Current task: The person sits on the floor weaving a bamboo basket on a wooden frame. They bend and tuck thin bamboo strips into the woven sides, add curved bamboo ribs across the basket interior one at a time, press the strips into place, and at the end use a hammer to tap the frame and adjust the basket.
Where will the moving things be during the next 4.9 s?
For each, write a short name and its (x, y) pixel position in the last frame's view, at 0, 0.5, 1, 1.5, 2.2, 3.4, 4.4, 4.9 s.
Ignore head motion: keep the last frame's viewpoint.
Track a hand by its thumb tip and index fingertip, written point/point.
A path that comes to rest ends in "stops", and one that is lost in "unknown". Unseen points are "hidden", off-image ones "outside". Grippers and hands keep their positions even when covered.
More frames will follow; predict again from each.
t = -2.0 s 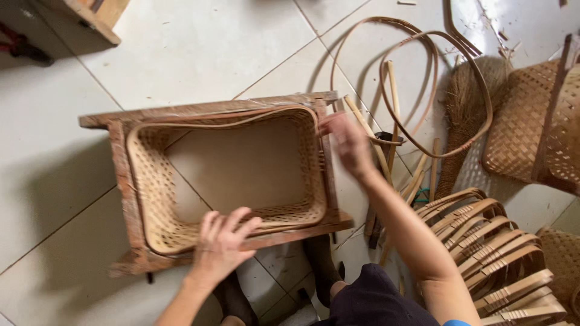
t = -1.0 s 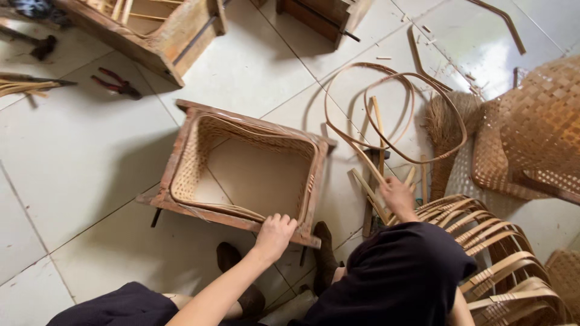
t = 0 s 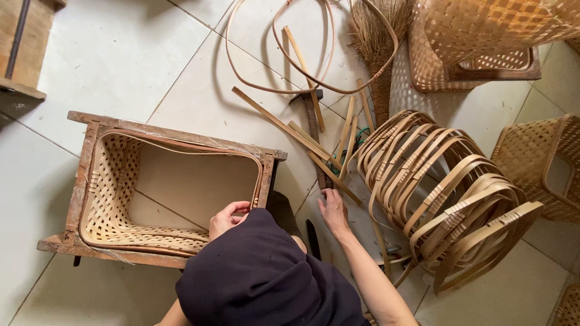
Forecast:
wooden frame with woven basket: (172, 193) (177, 189) (184, 190) (181, 192) (182, 197) (184, 198) (172, 193) (163, 202)
wooden-handled knife: (314, 243) (313, 274) outside (284, 268) (272, 261) (274, 286) hidden hidden
long bamboo strip: (282, 124) (282, 124) (282, 124) (282, 124) (282, 124) (282, 124) (282, 124) (285, 136)
left hand: (253, 214)/(247, 203) (240, 165)/(243, 156) (278, 177)/(265, 161) (276, 179)/(268, 165) (274, 183)/(266, 170) (265, 197)/(269, 170) (251, 217)/(247, 201) (252, 224)/(240, 211)
right hand: (315, 198)/(321, 190) (345, 226)/(344, 228) (313, 245)/(296, 240) (276, 209)/(285, 212) (271, 206)/(278, 211) (269, 227)/(275, 233) (307, 225)/(307, 222) (281, 156)/(287, 146)

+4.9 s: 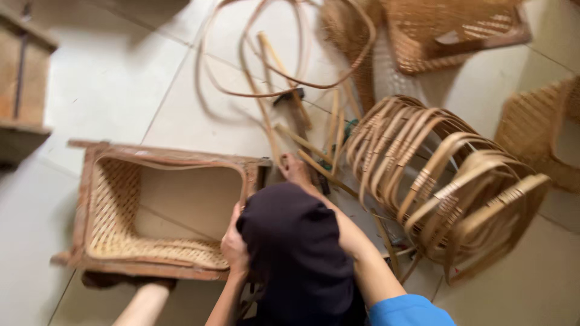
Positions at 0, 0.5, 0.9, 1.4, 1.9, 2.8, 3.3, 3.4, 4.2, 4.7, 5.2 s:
wooden frame with woven basket: (166, 213) (169, 192) (153, 200) stops
long bamboo strip: (271, 136) (306, 125) (180, 61) (146, 141) (157, 141) (183, 159) (202, 150) (201, 153) (185, 172) (191, 172) (188, 140)
long bamboo strip: (284, 77) (284, 77) (284, 77) (284, 77) (284, 77) (284, 77) (284, 77) (284, 77) (284, 77) (297, 81) (257, 34)
left hand: (251, 227)/(239, 215) (259, 197)/(243, 186) (215, 162)/(217, 151) (214, 167)/(210, 165) (217, 168)/(216, 166) (217, 168)/(215, 163) (223, 156)/(228, 162) (220, 158)/(225, 164) (163, 165)/(168, 159) (170, 168)/(177, 162) (206, 184)/(205, 173)
right hand: (271, 156)/(277, 145) (346, 136)/(349, 133) (147, 41)/(143, 37) (62, 136)/(83, 132) (79, 135)/(100, 130) (130, 171)/(124, 160) (170, 112)/(169, 101) (223, 94)/(228, 87) (212, 143)/(205, 128) (303, 115)/(310, 117) (225, 18)/(225, 12)

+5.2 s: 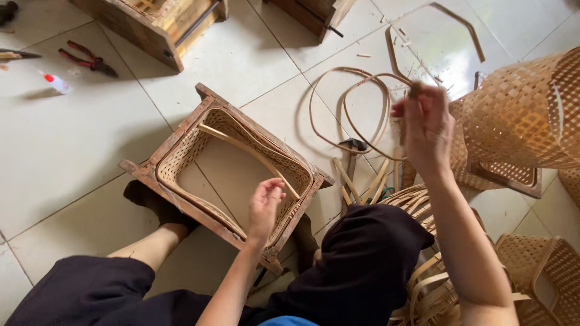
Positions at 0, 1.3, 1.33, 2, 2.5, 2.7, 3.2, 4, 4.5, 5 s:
wooden frame with woven basket: (234, 177) (234, 177) (234, 177) (234, 177) (234, 177) (234, 177) (237, 169) (234, 139) (231, 158) (236, 157)
claw hammer: (350, 168) (350, 168) (350, 168) (350, 168) (350, 168) (350, 168) (350, 168) (350, 168) (354, 170) (355, 185)
long bamboo strip: (412, 113) (239, 160) (239, 161) (236, 171) (237, 165) (238, 163) (236, 143) stops
bamboo hoop: (350, 109) (350, 109) (350, 109) (350, 109) (350, 109) (350, 109) (350, 109) (350, 109) (350, 109) (350, 121)
left hand: (280, 184)/(281, 176) (274, 194)/(276, 193) (274, 194)/(276, 193) (266, 192)/(267, 189) (268, 181)/(268, 181) (257, 173)/(263, 175) (156, 78)/(152, 81) (235, 197)/(235, 172) (247, 216)/(241, 193) (253, 213)/(246, 191)
right hand: (411, 97)/(410, 94) (207, 135)/(213, 132) (209, 136)/(213, 131) (205, 158)/(199, 147) (210, 151)/(207, 147) (231, 166)/(233, 158) (269, 254)/(261, 228) (351, 174)/(349, 167) (345, 165)/(355, 157) (343, 181)/(340, 181)

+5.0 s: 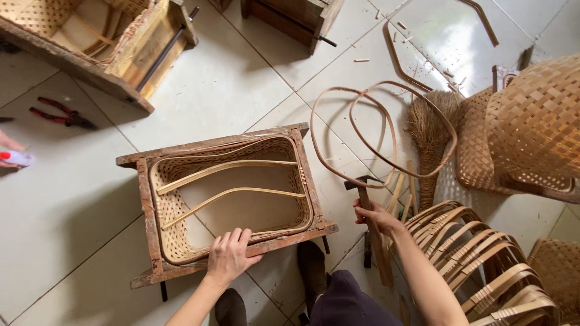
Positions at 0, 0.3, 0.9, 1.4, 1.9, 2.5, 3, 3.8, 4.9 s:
wooden frame with woven basket: (231, 199) (234, 196) (234, 194) (233, 194) (233, 191) (234, 184) (234, 178) (231, 182) (236, 186)
claw hammer: (367, 208) (374, 184) (372, 210) (384, 226) (391, 237) (247, 206) (188, 240) (165, 162) (271, 147)
bamboo hoop: (353, 137) (358, 143) (356, 151) stops
left hand: (258, 257)/(247, 234) (262, 252)/(248, 232) (263, 248)/(247, 229) (261, 245)/(247, 226) (262, 244)/(248, 224) (268, 237)/(254, 216) (272, 237)/(256, 209) (267, 240)/(253, 220) (264, 240)/(251, 222)
right hand: (354, 206)/(350, 204) (360, 182)/(356, 181) (369, 194)/(361, 203) (372, 229)/(392, 208) (386, 236)/(385, 222) (266, 211)/(252, 191) (218, 229)/(180, 223) (181, 165)/(162, 142) (287, 161)/(285, 142)

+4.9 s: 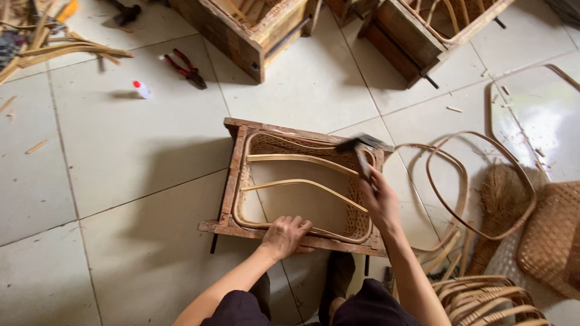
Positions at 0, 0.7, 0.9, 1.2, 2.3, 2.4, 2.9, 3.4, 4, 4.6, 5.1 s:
wooden frame with woven basket: (306, 188) (296, 195) (287, 199) (285, 201) (295, 206) (295, 206) (296, 205) (298, 204) (298, 204) (285, 207) (287, 208)
claw hammer: (364, 168) (408, 298) (414, 285) stops
short bamboo strip: hidden (447, 262) (447, 262) (444, 267) (353, 214) (348, 211) (343, 209) stops
left hand: (309, 247)/(304, 226) (303, 259)/(301, 233) (305, 260)/(299, 238) (310, 249)/(302, 245) (306, 257)/(312, 246) (306, 258)/(311, 248) (312, 270)/(312, 251) (318, 165)/(321, 155) (320, 162)/(317, 160) (306, 195)/(309, 186) (288, 274)/(287, 248)
right hand: (363, 185)/(366, 167) (388, 297)/(397, 287) (405, 293)/(414, 284) (414, 270)/(420, 268) (364, 164)/(352, 168) (360, 163)/(349, 168) (347, 160)/(341, 169) (338, 159)/(341, 166) (331, 166)/(334, 172) (352, 184)/(357, 173) (441, 247)/(457, 243)

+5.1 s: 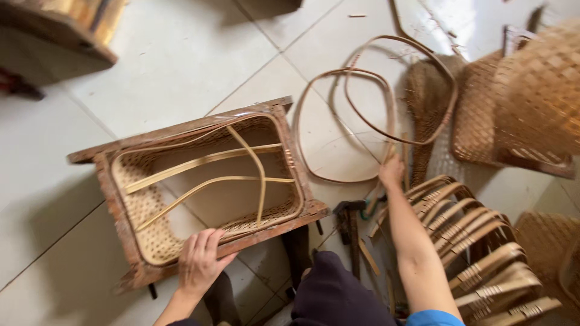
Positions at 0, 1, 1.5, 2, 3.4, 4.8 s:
wooden frame with woven basket: (207, 190) (218, 178) (217, 180) (218, 180) (217, 176) (197, 200)
short bamboo strip: (386, 168) (235, 173) (236, 175) (235, 172) (225, 178) (225, 178)
left hand: (234, 254)/(221, 232) (240, 245)/(227, 225) (238, 244)/(224, 229) (204, 133)/(202, 122) (171, 139)/(164, 131) (211, 274)/(205, 255)
right hand: (380, 160)/(394, 150) (229, 120)/(229, 124) (230, 124)/(233, 130) (218, 131)/(225, 126) (177, 128)/(159, 102) (375, 161)/(384, 150)

